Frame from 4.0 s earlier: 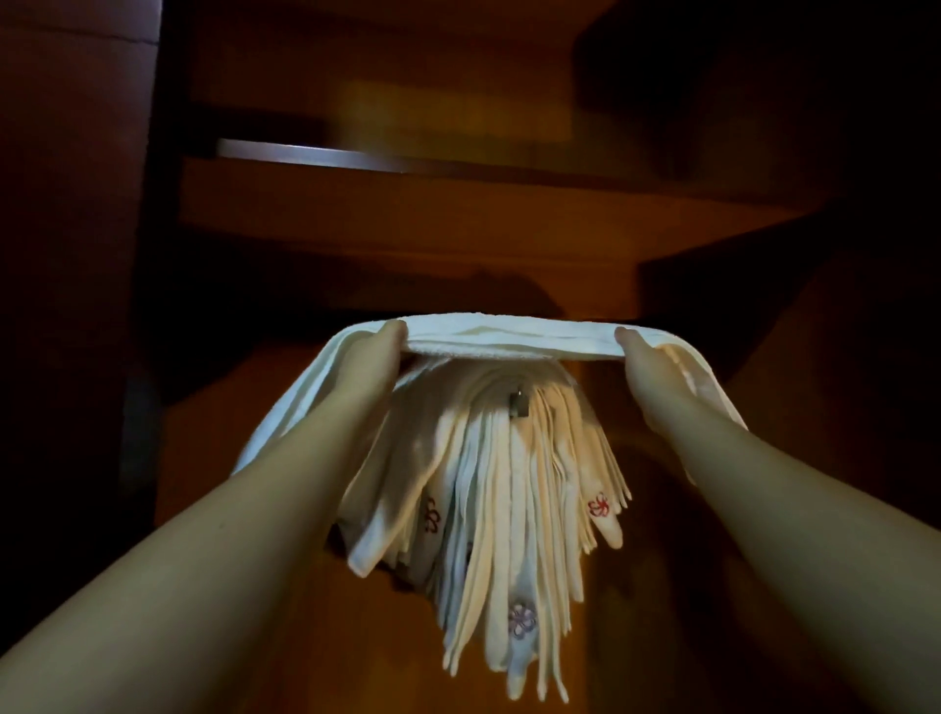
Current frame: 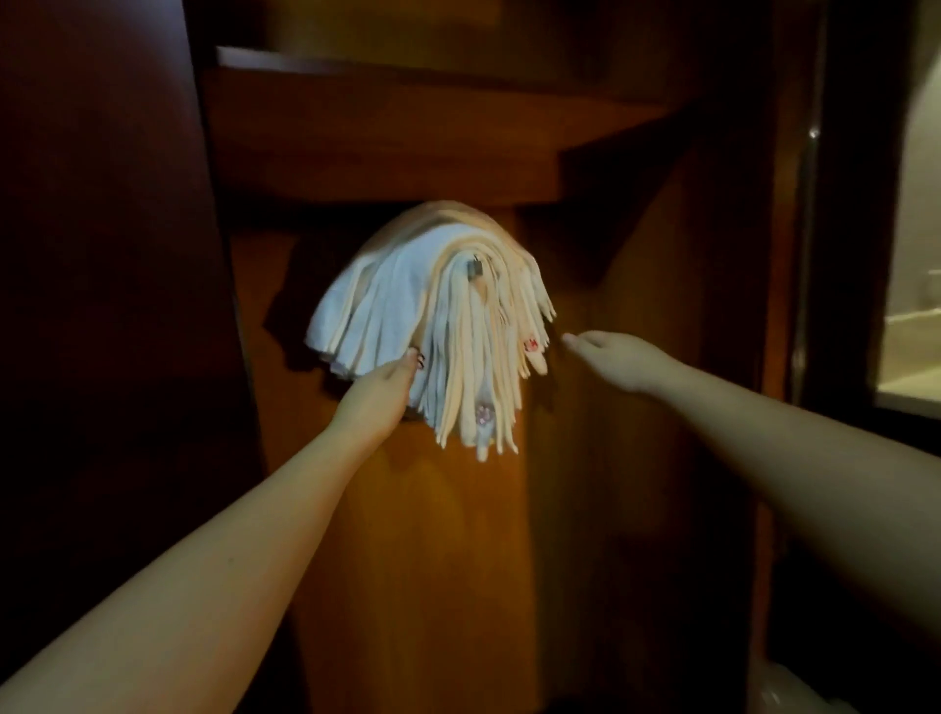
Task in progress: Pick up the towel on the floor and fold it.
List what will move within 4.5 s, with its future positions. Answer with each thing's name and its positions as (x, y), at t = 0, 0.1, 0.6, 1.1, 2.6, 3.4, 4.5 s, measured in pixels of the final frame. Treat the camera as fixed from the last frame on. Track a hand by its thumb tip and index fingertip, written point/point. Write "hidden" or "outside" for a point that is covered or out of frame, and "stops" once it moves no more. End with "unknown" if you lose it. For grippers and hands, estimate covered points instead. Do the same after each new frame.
left hand: (409, 350)/(415, 363) (426, 394)/(433, 402) outside/(655, 673) outside outside outside outside
right hand: (564, 336)/(570, 353) (572, 379)/(582, 391) outside outside outside outside outside

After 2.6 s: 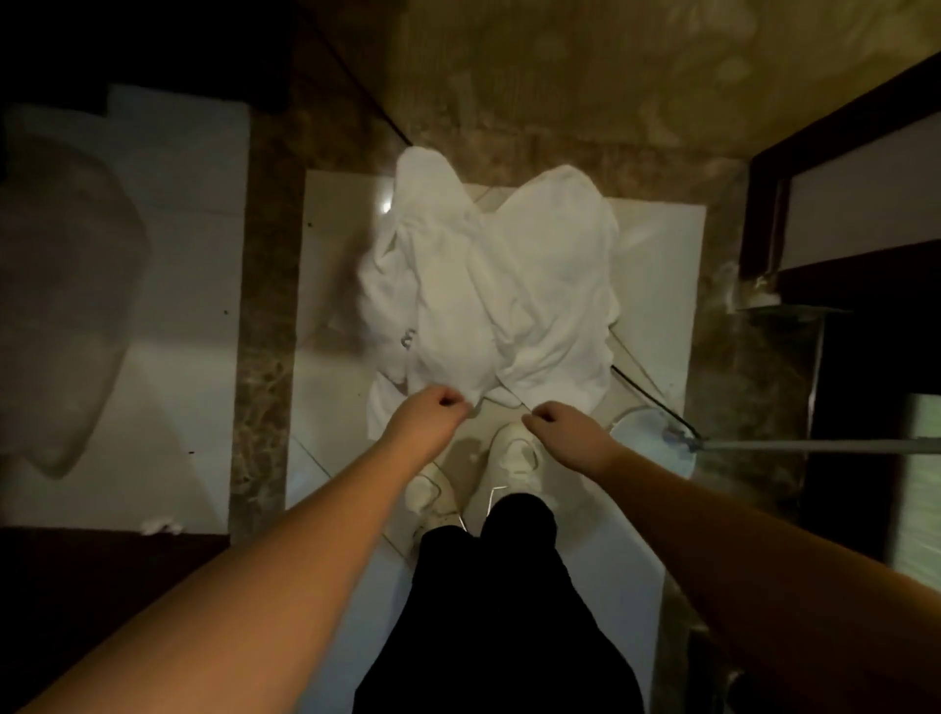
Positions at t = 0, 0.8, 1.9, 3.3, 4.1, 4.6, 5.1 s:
white hand towel with purple flower emblem: (551, 287) (544, 281) (628, 233) hidden hidden hidden hidden
left hand: (468, 406)/(467, 411) (511, 345)/(514, 343) unknown
right hand: (522, 417)/(532, 417) (531, 346)/(515, 346) outside unknown

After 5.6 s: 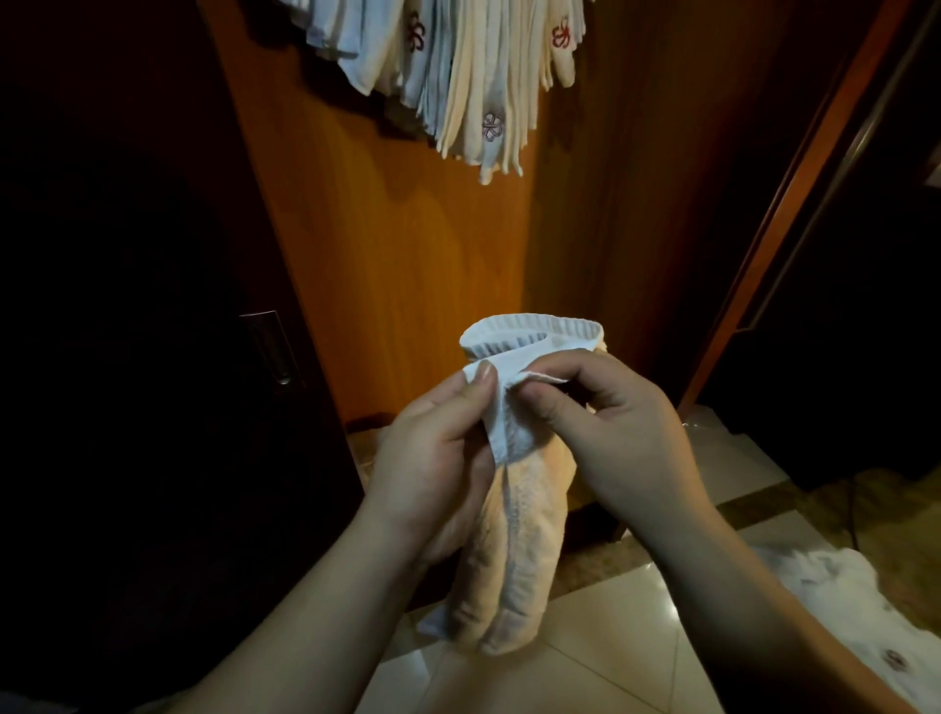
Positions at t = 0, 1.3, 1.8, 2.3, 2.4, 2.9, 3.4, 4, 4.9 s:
white hand towel with purple flower emblem: (522, 486) (481, 559) (471, 503) (488, 504) (495, 504) (482, 532) (438, 526) (476, 540) (500, 487)
left hand: (491, 369)/(530, 355) (468, 445)/(499, 436) (360, 429)/(389, 416) (377, 394)/(406, 390) (377, 392)/(406, 388) (385, 423)/(419, 421) (362, 437)/(386, 435) (447, 500)/(460, 465) (511, 503)/(504, 439)
right hand: (515, 385)/(510, 389) (544, 501)/(564, 497) (582, 424)/(591, 406) (614, 365)/(584, 371) (614, 358)/(588, 364) (576, 440)/(547, 414) (528, 454)/(505, 456) (479, 480)/(457, 500) (506, 463)/(476, 467)

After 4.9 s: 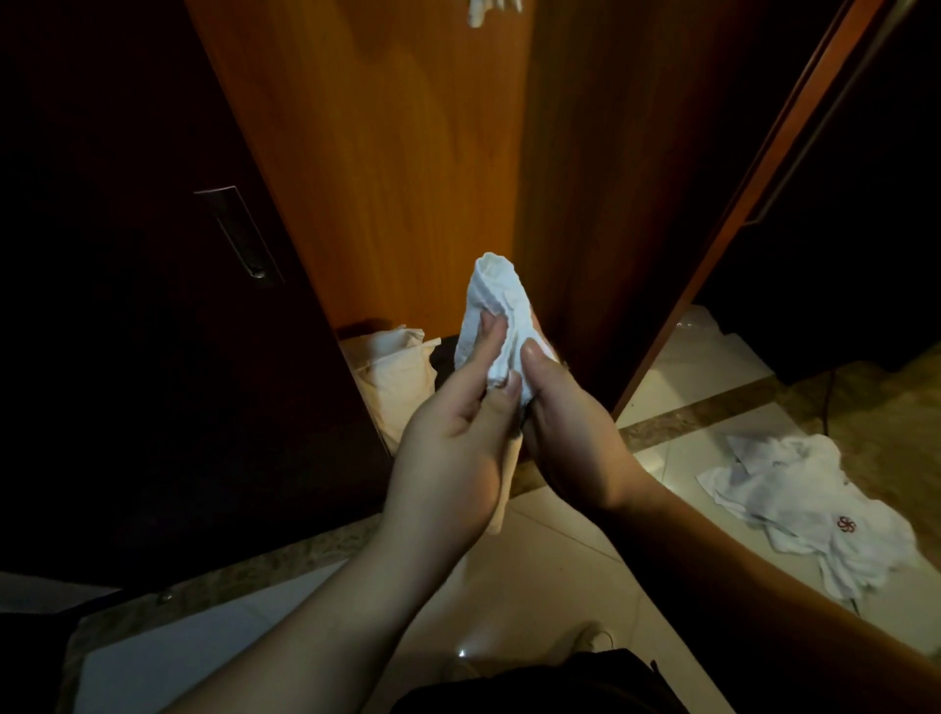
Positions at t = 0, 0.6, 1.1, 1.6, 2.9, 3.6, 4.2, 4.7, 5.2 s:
white hand towel with purple flower emblem: (504, 361) (515, 415) (573, 478) (535, 419) (560, 299) (499, 283) (525, 303) (550, 357) (610, 299)
left hand: (518, 376)/(510, 305) (437, 372)/(487, 352) (528, 409)/(517, 381) (519, 378)/(481, 368) (586, 197)/(586, 199) (496, 30)/(489, 60) (484, 13)/(482, 42) (452, 99)/(460, 119) (453, 183)/(528, 265)
right hand: (511, 334)/(476, 347) (533, 331)/(510, 280) (553, 354)/(514, 313) (592, 366)/(561, 370) (735, 41)/(587, 85) (519, 325)/(532, 262) (599, 331)/(527, 335) (649, 328)/(559, 330) (679, 132)/(595, 129)

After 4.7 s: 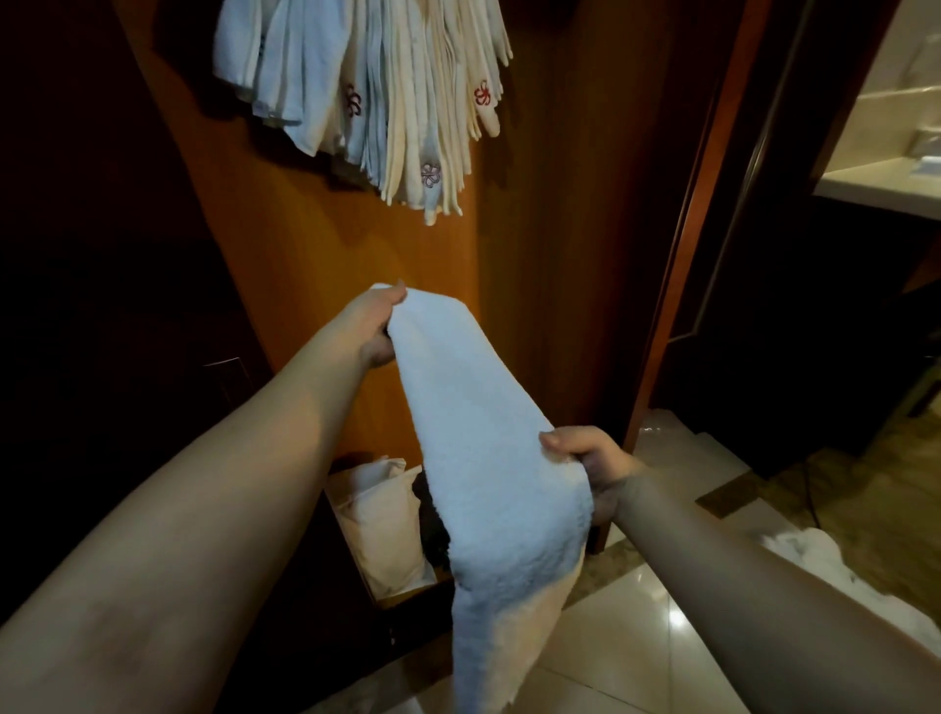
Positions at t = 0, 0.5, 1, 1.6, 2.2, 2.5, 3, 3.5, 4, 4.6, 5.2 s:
white hand towel with purple flower emblem: (500, 478) (532, 429) (501, 289) (517, 253) (524, 252) (530, 248) (533, 255) (544, 280) (517, 289) (495, 340) (507, 363)
left hand: (410, 287)/(418, 299) (414, 346)/(480, 400) (523, 364)/(484, 317) (497, 319)/(496, 338) (560, 348)/(516, 333) (487, 351)/(481, 327) (417, 354)/(418, 351) (402, 380)/(401, 373) (359, 407)/(362, 395) (295, 393)/(310, 383) (338, 417)/(352, 415)
right hand: (550, 453)/(496, 457) (556, 315)/(501, 317) (501, 231)/(482, 253) (523, 183)/(509, 223) (526, 197)/(518, 235) (544, 185)/(520, 233) (569, 214)/(545, 251) (629, 190)/(610, 203) (661, 208)/(605, 208) (623, 282)/(592, 291) (621, 307)/(588, 314)

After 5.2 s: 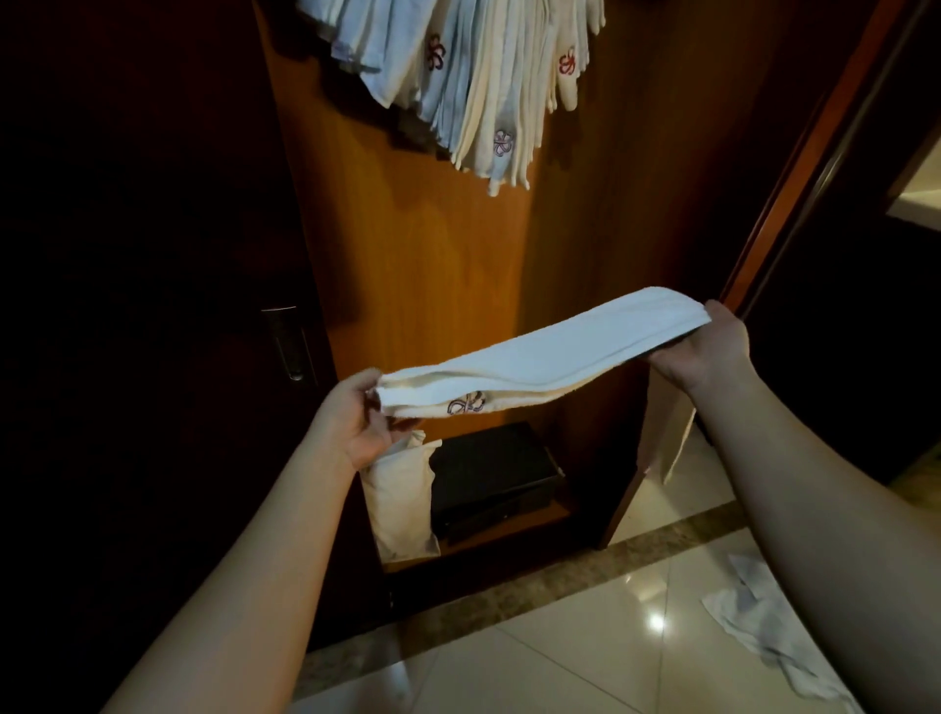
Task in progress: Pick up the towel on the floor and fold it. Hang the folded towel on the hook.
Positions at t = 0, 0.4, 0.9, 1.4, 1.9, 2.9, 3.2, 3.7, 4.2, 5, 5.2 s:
white hand towel with purple flower emblem: (573, 347) (580, 290) (576, 185) (582, 93) (587, 38) outside outside outside outside outside outside
left hand: (394, 380)/(407, 380) (426, 454)/(429, 432) (477, 311)/(539, 348) (467, 141)/(526, 166) (453, 3)/(478, 20) outside outside outside outside outside outside
right hand: (702, 304)/(660, 308) (695, 252)/(635, 253) (622, 125)/(594, 145) (646, 3)/(618, 33) (733, 23)/(707, 50) outside outside outside outside outside outside

